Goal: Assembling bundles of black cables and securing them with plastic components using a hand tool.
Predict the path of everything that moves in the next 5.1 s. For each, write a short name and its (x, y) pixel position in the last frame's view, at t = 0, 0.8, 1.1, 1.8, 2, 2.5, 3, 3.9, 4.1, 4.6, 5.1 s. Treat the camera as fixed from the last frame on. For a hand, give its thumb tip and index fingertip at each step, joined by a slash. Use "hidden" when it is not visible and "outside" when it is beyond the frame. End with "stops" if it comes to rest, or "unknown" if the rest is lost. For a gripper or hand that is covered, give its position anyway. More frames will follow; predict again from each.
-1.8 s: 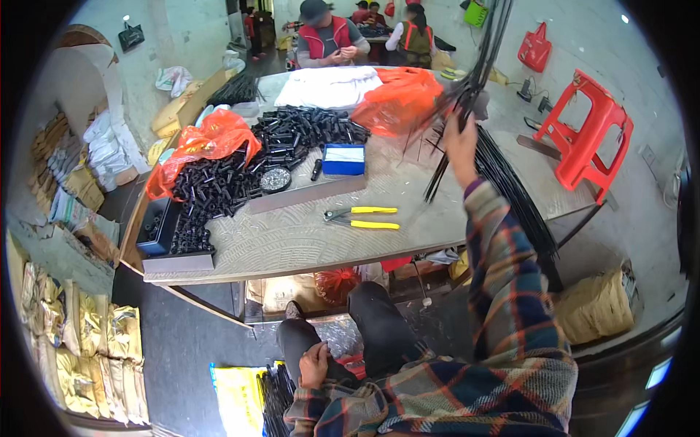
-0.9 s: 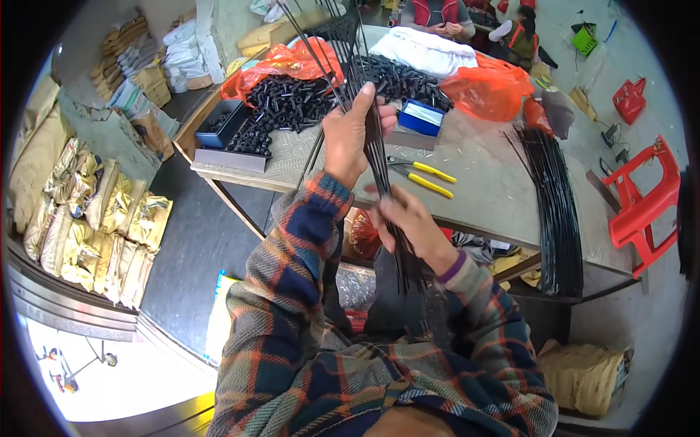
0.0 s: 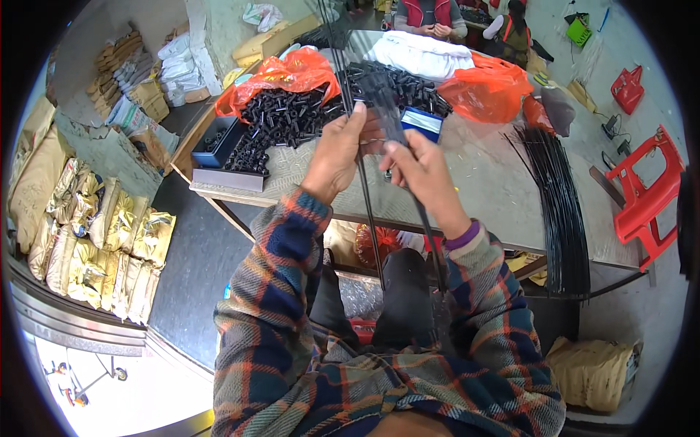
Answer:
bundle of black umbrella ribs: (377, 137) (372, 151) (371, 148) (326, 129) (331, 124) (362, 149) (320, 185) (342, 210) (358, 201) (361, 207) (359, 208)
few loose black ribs: hidden hidden hidden (539, 157) (521, 184) (510, 180) stops
left hand: (357, 104)/(378, 113) (367, 118)/(384, 118) (371, 121)/(376, 118) (348, 125)/(345, 109) (351, 121)/(346, 105) (375, 140)/(376, 127) (321, 178)/(330, 161) (341, 244)/(360, 191) (366, 229)/(378, 187) (367, 230)/(378, 182) (359, 209)/(373, 180)
right hand: (389, 146)/(386, 150) (383, 151)/(383, 158) (376, 160)/(374, 162) (547, 138)/(542, 149) (532, 221)/(536, 224) (372, 205)/(364, 211) (347, 232)/(334, 238) (337, 258)/(330, 260) (365, 249)/(362, 242) (497, 219)/(481, 212) (426, 121)/(426, 120)

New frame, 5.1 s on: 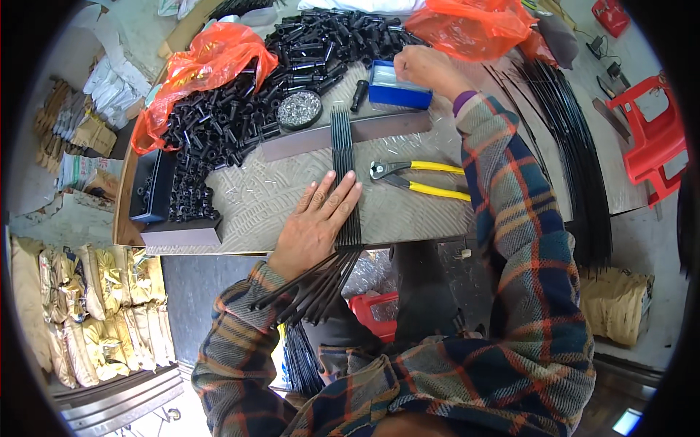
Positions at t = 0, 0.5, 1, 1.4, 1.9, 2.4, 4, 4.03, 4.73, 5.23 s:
bundle of black umbrella ribs: (348, 229) (347, 233) (344, 236) (345, 236) (347, 236) (346, 238) (349, 244) (349, 244) hidden hidden
thin silver wire: hidden (351, 109) (349, 112) (347, 114) (346, 111) (352, 111) (347, 123) (348, 123) (339, 124) (338, 123)
left hand: (347, 228)/(356, 186) (331, 223)/(356, 184) (327, 224)/(354, 185) (331, 228)/(355, 186) (331, 228)/(356, 186) (329, 226)/(357, 186) (368, 266)/(356, 202) (370, 266)/(356, 202) unknown
right hand: (404, 73)/(404, 71) (376, 111)/(368, 110) (375, 110)/(366, 109) (371, 111)/(364, 110) (360, 108)/(356, 105) (375, 108)/(378, 105) (375, 112)/(364, 114) (375, 112)/(364, 114) (357, 115)/(350, 107) (353, 113)/(348, 103)

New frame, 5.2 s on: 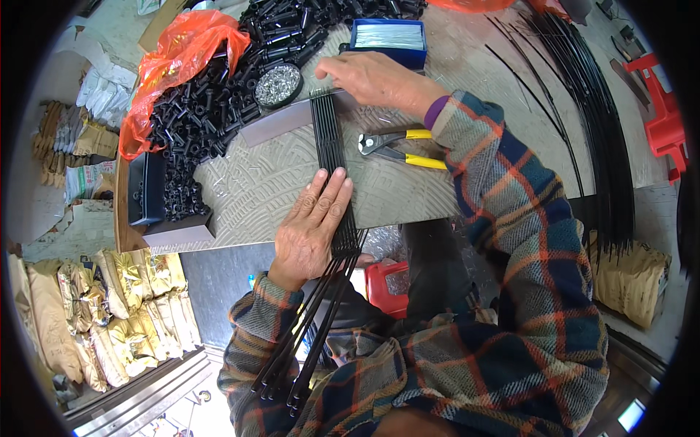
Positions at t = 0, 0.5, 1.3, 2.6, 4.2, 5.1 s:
bundle of black umbrella ribs: hidden (343, 235) (342, 215) (316, 305) (315, 283) (412, 344)
thin silver wire: (322, 94) (322, 93) (318, 82) (307, 96) (303, 97) hidden
thin silver wire: hidden hidden (385, 19) (334, 259) (293, 342) hidden
right hand: (336, 82)/(327, 72) (340, 80)/(325, 71) (385, 24)/(388, 25) (411, 235)/(354, 273) (325, 331)/(313, 348) (573, 397)/(580, 377)

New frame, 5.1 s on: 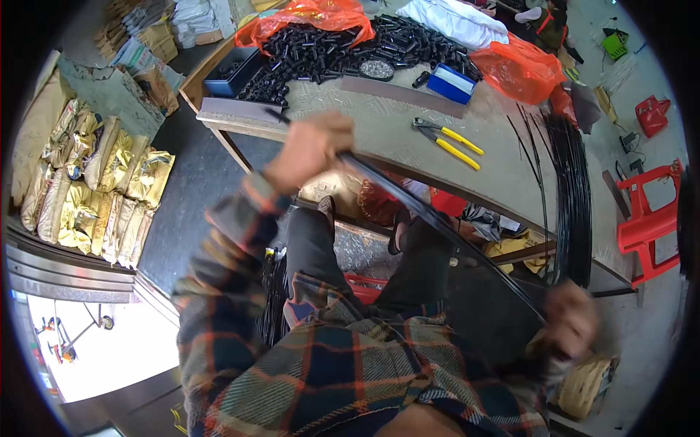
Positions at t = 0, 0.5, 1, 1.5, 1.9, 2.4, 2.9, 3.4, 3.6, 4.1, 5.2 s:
bundle of black umbrella ribs: (421, 210) (359, 218) (369, 237) (373, 242) (372, 234) (372, 256) (377, 288) (383, 282) (387, 281) (387, 285) (378, 276)
long black plastic runner: (421, 79) (421, 79) (421, 79) (421, 79) (408, 64) (411, 115) (412, 192) (431, 166) (420, 168) (406, 178) (419, 213)
short black plastic hub: hidden hidden hidden hidden hidden hidden hidden (399, 180) (395, 192) (386, 201) (361, 200)
thin silver wire: hidden hidden hidden (354, 223) (363, 199) (359, 199) (355, 199) (379, 206) (390, 214) (391, 226) (373, 212)
thin silver wire: hidden hidden hidden (362, 217) (368, 193) (363, 196) (359, 198) (388, 206) (398, 212) (402, 224) (379, 207)
left hand: (353, 176)/(338, 149) (359, 239)/(363, 226) (369, 219)/(373, 218) (376, 219)/(389, 222) (378, 199)/(388, 202) (377, 195)/(388, 204) (380, 202)/(383, 203) (374, 203)/(386, 210) (380, 214)/(393, 216) (385, 232)/(380, 214) (367, 220)/(356, 205)
right hand: (548, 334)/(549, 321) (358, 288)/(357, 284) (364, 276)/(361, 274) (412, 118)/(395, 113) (406, 69)/(404, 64) (354, 68)/(355, 61) (400, 202)/(403, 194) (409, 170)/(399, 169) (396, 173)/(387, 172) (381, 188)/(376, 186) (401, 196)/(388, 193)

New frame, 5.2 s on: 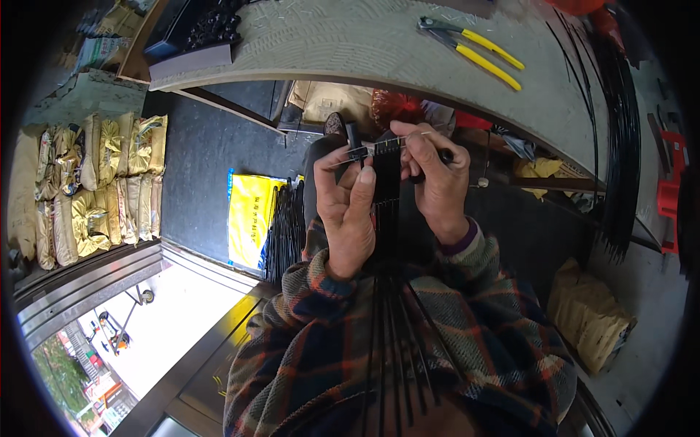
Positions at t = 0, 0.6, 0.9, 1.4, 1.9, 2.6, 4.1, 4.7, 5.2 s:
bundle of black umbrella ribs: (386, 251) (385, 250) (386, 254) (391, 255) (390, 256) (386, 265) (374, 253) (377, 252) (366, 261)
long black plastic runner: (443, 156) (413, 165) (415, 180) (416, 177) (408, 188) (396, 186) (330, 123) (334, 120) (316, 128)
short black plastic hub: (355, 142) (346, 145) (342, 161) (336, 148) (338, 149) (332, 160) hidden hidden hidden
thin silver wire: (381, 143) (373, 145) (377, 151) (374, 153) (372, 153) (347, 167) (367, 153) (357, 151) (360, 146)
thin silver wire: (383, 151) (376, 154) (379, 160) (376, 160) (376, 161) (345, 176) (365, 158) (355, 157) (364, 155)
left hand: (367, 170)/(350, 149) (351, 175)/(335, 151) (342, 176)/(328, 158) (336, 175)/(334, 153) (333, 174)/(339, 152) (328, 180)/(335, 160) (366, 164)/(364, 137) (361, 162)/(355, 138) (330, 172)/(336, 149)
right hand: (413, 134)/(394, 127) (365, 173)/(366, 168) (363, 186)/(358, 168) (362, 186)/(360, 174) (358, 187)/(361, 182) (353, 189)/(351, 182) (365, 128)/(326, 81) (357, 126)/(327, 87) (342, 179)/(376, 100)

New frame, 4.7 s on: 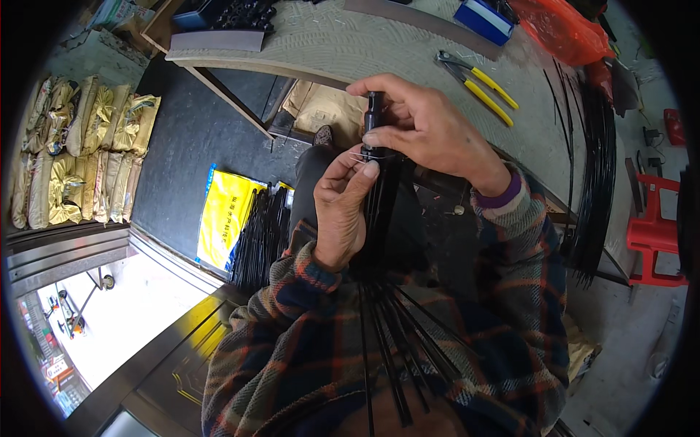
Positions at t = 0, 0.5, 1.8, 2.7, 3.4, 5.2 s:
bundle of black umbrella ribs: (374, 251) (366, 257) (370, 245) (280, 205) (289, 209) (290, 218)
long black plastic runner: (373, 120) (348, 126) (335, 129) (238, 147) (238, 155) (240, 182)
thin silver wire: (369, 156) (374, 152) (360, 160) (289, 157) (288, 167) (293, 195)
thin silver wire: (366, 162) (377, 161) hidden (293, 162) (290, 172) (296, 199)
left hand: (372, 166)/(368, 145) (343, 171)/(350, 152) (321, 164)/(339, 148) (254, 177)/(243, 162) (253, 176)/(256, 167) (256, 206)/(280, 184)
right hand: (377, 134)/(358, 93) (356, 178)/(395, 115) (355, 177)/(343, 176) (279, 180)/(284, 169) (279, 188)/(281, 178) (286, 214)/(295, 184)

